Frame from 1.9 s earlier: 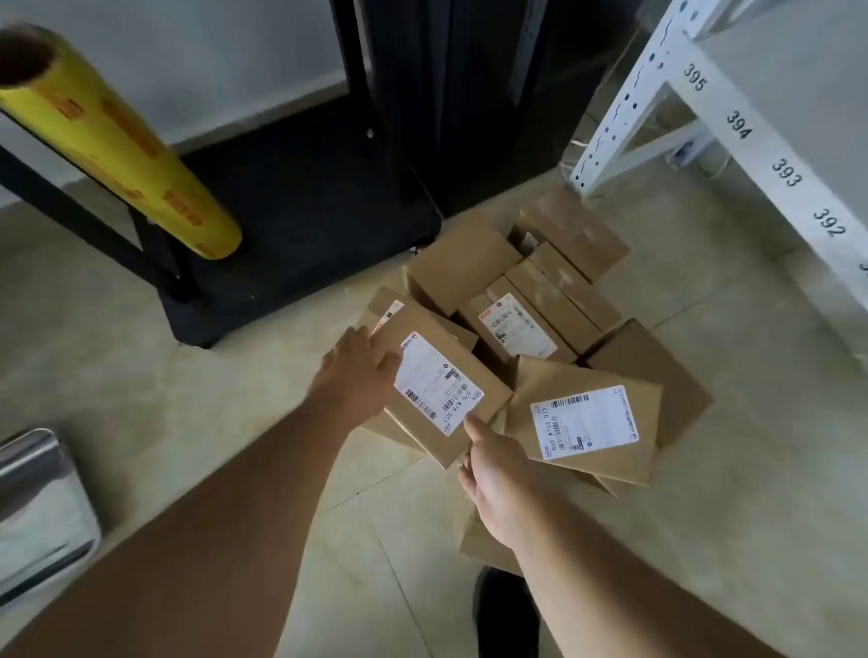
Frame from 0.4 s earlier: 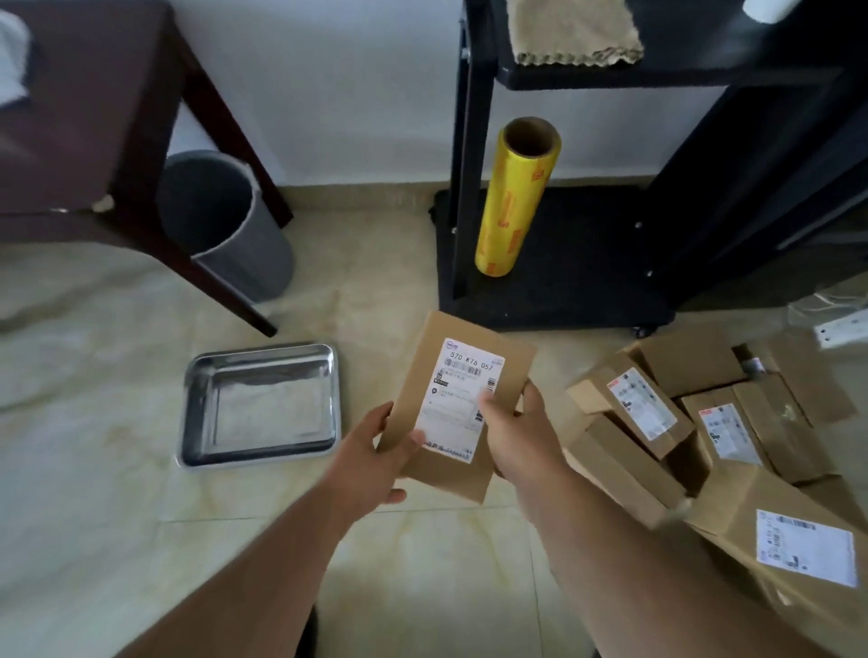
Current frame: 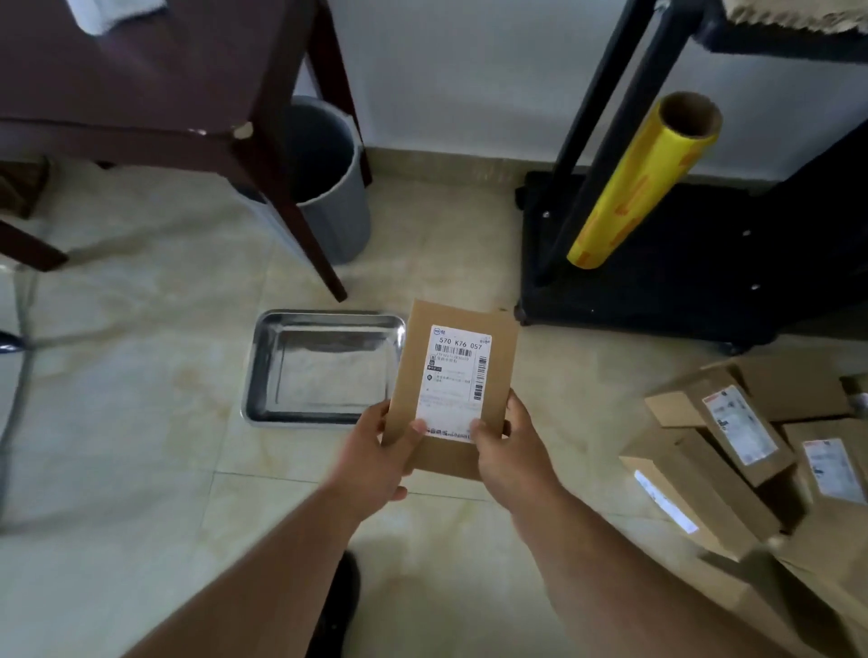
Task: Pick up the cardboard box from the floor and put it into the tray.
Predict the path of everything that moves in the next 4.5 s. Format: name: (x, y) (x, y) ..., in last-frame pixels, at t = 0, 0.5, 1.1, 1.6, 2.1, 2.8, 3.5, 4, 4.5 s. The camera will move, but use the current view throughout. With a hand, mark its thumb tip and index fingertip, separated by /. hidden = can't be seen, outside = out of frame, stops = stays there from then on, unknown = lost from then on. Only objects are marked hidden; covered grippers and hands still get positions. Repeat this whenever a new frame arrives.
cardboard box with straight white label: (452, 387) (341, 369) (304, 363) (301, 371) (302, 368) (287, 363) stops
cardboard box with slanted white label: (830, 563) (830, 563) (830, 563) (830, 563) (830, 563) (830, 563) (830, 563) (830, 563) (850, 579)
left hand: (421, 417)/(403, 403) (290, 390)/(294, 390) (253, 381)/(243, 379) (256, 387)/(247, 386) (258, 384)/(249, 385) (296, 351)/(282, 341) (622, 466)/(569, 434) outside/(799, 512) outside/(852, 504)
right hand: (477, 417)/(483, 383) (345, 396)/(357, 377) (292, 381)/(301, 376) (289, 383)/(300, 378) (291, 385)/(297, 374) (351, 347)/(363, 374) (704, 510)/(683, 526) outside outside

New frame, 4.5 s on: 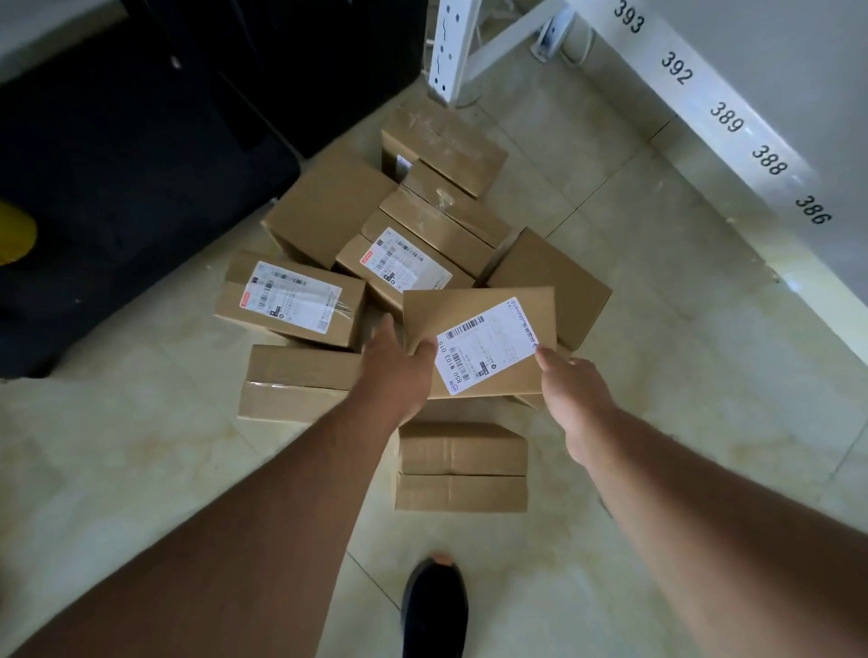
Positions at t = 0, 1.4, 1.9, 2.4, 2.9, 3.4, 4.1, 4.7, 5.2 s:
cardboard box with slanted white label: (480, 342) (186, 374) outside outside outside outside outside outside outside
left hand: (429, 333)/(385, 308) (106, 449)/(103, 401) outside outside outside outside outside outside outside
right hand: (546, 345)/(564, 359) (206, 391)/(219, 371) outside/(1, 511) outside outside outside outside outside outside

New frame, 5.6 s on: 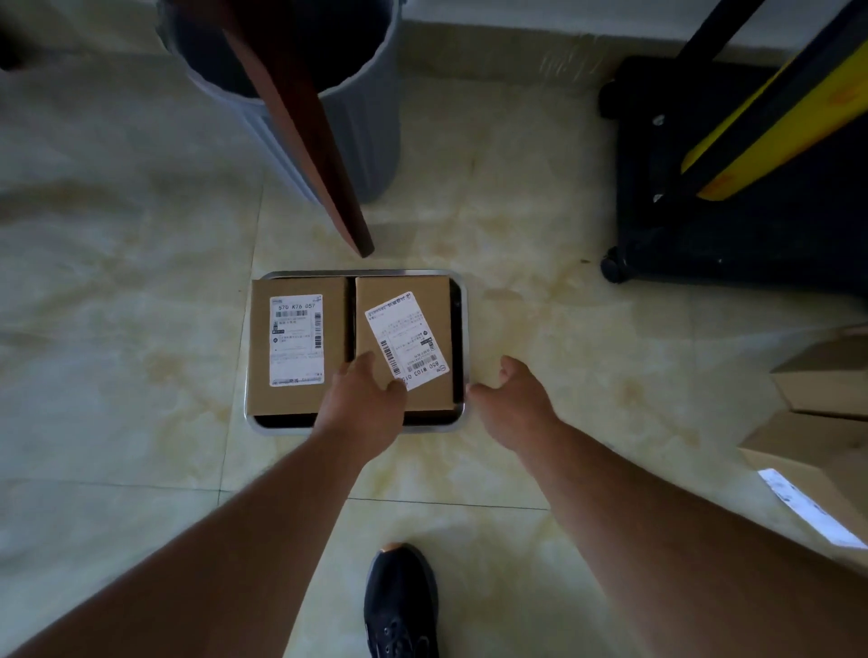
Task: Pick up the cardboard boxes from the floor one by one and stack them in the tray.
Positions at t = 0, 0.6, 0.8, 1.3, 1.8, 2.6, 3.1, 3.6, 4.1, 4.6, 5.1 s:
plain brown cardboard box: hidden outside outside outside outside outside outside outside (759, 441) (445, 382) (266, 342)
left hand: (395, 379)/(375, 351) (759, 473)/(686, 415) outside/(815, 482) outside outside outside outside outside (733, 494)/(676, 445) (398, 436)/(383, 438) (209, 380)/(215, 389)
right hand: (474, 384)/(508, 355) (839, 519)/(842, 504) outside outside outside outside outside outside (827, 472)/(818, 435) (490, 419)/(491, 384) (300, 404)/(313, 367)

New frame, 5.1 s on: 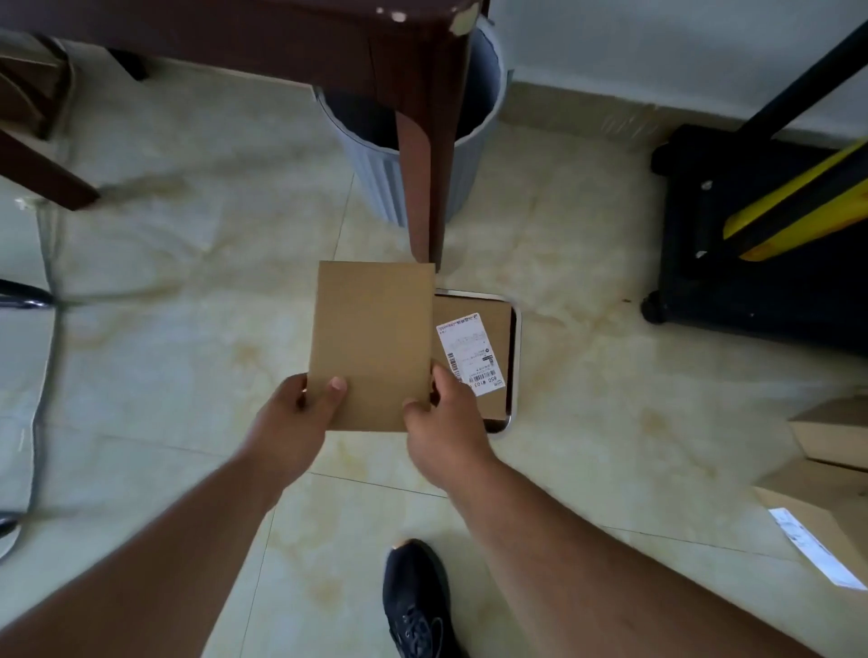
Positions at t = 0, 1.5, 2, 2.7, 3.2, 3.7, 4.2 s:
taped cardboard box with side label: (819, 525) (819, 525) (819, 525) (819, 525) (819, 525) (819, 525) (865, 578)
left hand: (337, 373)/(328, 380) (333, 367)/(320, 369) (344, 359)/(310, 342) (670, 417)/(610, 377) outside/(865, 478) outside/(865, 491) outside
right hand: (410, 400)/(412, 371) (402, 396)/(414, 357) (420, 382)/(439, 364) (725, 450)/(713, 448) outside outside outside

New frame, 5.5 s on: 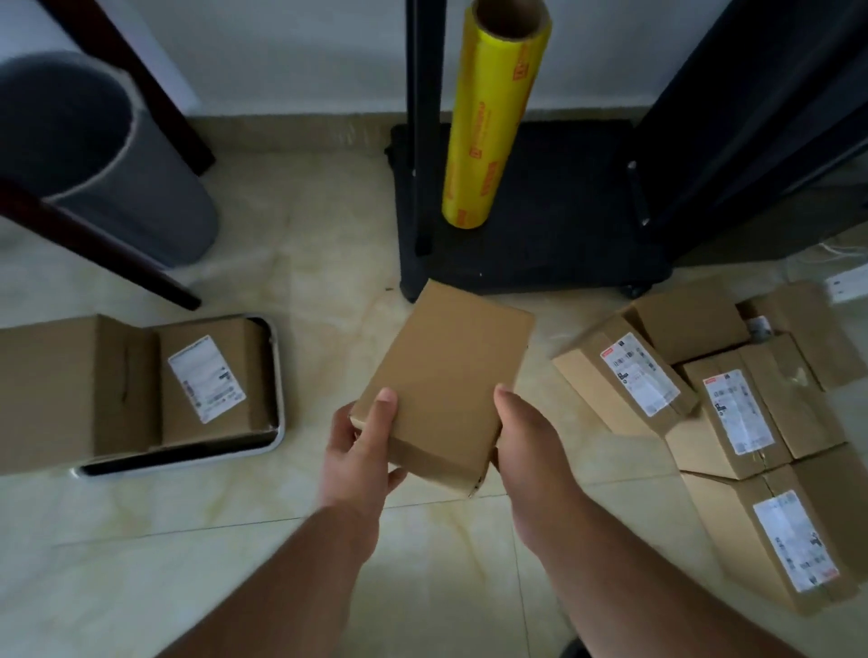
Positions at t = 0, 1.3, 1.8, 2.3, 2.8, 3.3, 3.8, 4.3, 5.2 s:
taped cardboard box with side label: (445, 384) (226, 365) (228, 375) (232, 375) (199, 373) stops
cardboard box with red-marked label: (776, 540) (776, 540) (776, 540) (776, 540) (776, 540) (776, 540) (776, 540) (767, 533) outside
left hand: (390, 392)/(388, 396) (121, 417)/(134, 426) (131, 421)/(146, 431) (143, 435)/(161, 445) (249, 410)/(257, 411) (564, 431)/(532, 425) (776, 477)/(718, 458) (792, 491)/(744, 462) outside/(850, 516)
right hand: (499, 388)/(472, 403) (185, 375)/(194, 367) (186, 381)/(202, 370) (196, 384)/(219, 367) (313, 380)/(346, 369) (666, 467)/(671, 467) outside/(856, 573) (860, 587)/(835, 591) outside

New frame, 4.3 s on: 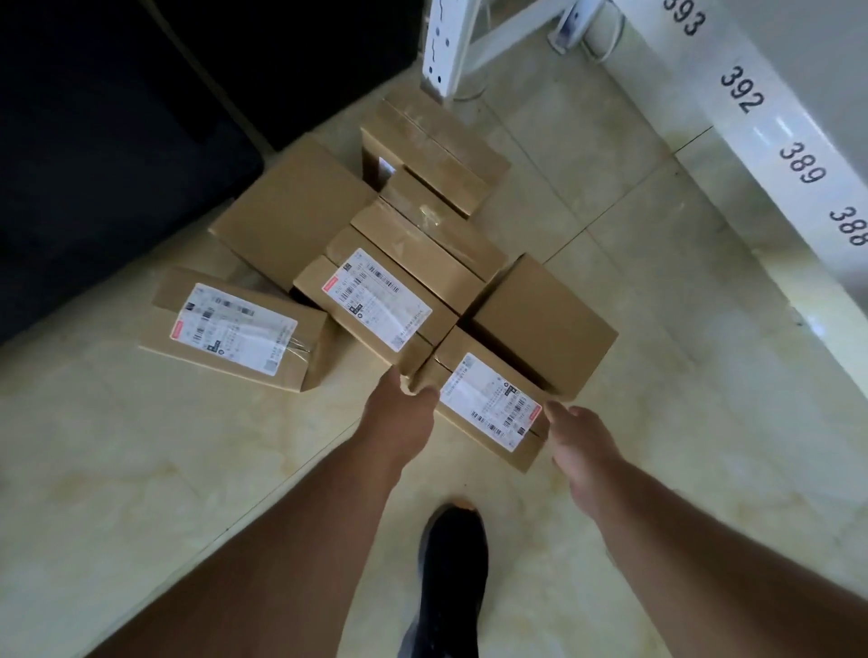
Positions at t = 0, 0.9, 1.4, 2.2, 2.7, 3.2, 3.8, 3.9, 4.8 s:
cardboard box with red-marked label: (484, 402) (463, 431) (180, 390) outside outside outside outside outside outside
left hand: (432, 379)/(401, 361) (288, 420)/(323, 479) outside outside unknown
right hand: (557, 415)/(547, 428) (578, 418)/(569, 460) outside/(154, 409) outside outside outside outside outside outside

